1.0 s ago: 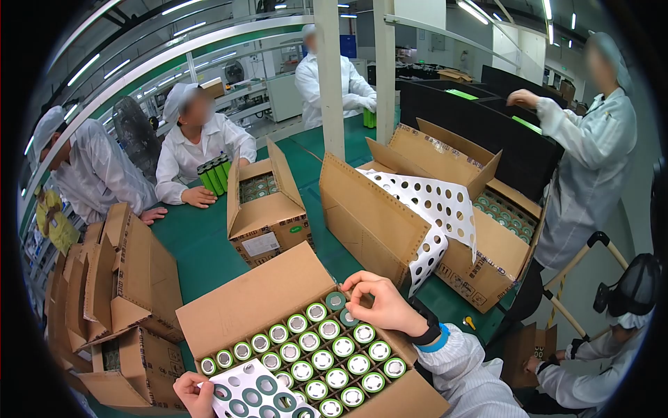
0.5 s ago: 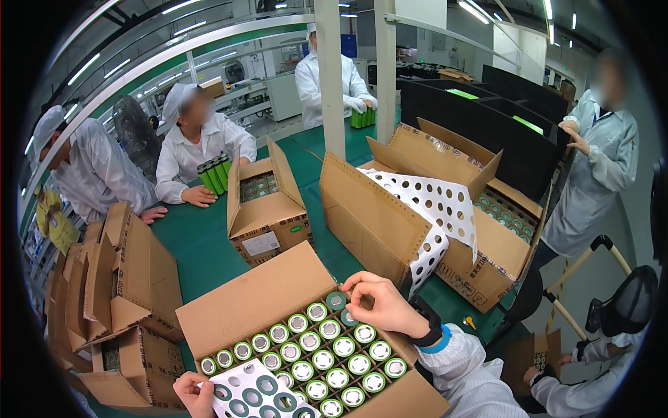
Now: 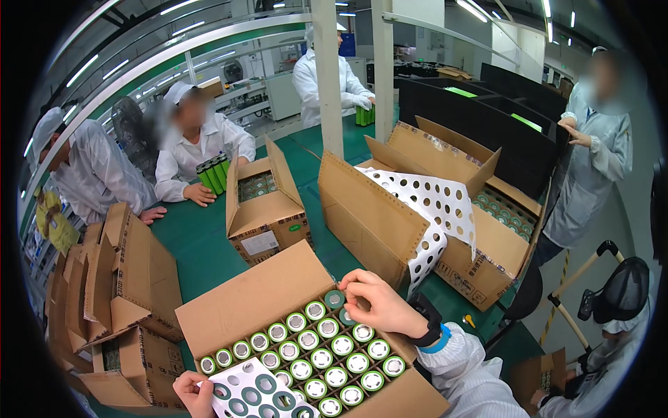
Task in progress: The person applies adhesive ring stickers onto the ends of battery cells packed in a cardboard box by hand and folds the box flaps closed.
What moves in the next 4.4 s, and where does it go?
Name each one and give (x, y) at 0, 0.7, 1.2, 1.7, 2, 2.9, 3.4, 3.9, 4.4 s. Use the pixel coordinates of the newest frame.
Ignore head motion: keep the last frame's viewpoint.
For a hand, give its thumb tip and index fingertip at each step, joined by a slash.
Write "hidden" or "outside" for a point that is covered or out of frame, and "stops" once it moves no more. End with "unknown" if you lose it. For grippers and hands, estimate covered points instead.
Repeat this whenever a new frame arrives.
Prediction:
white sheet of green ring stickers: (256, 401) hidden hidden (263, 413) stops
left hand: (209, 379)/(207, 383) (305, 337)/(301, 340) (360, 332)/(356, 332) (214, 379)/(213, 378) stops
right hand: (350, 307)/(358, 306) (358, 306)/(360, 304) (350, 306)/(351, 300) (351, 305)/(352, 300) (353, 305)/(355, 304) (339, 332)/(333, 326) (335, 336)/(335, 328) (335, 335)/(333, 328) (342, 335)/(336, 332)

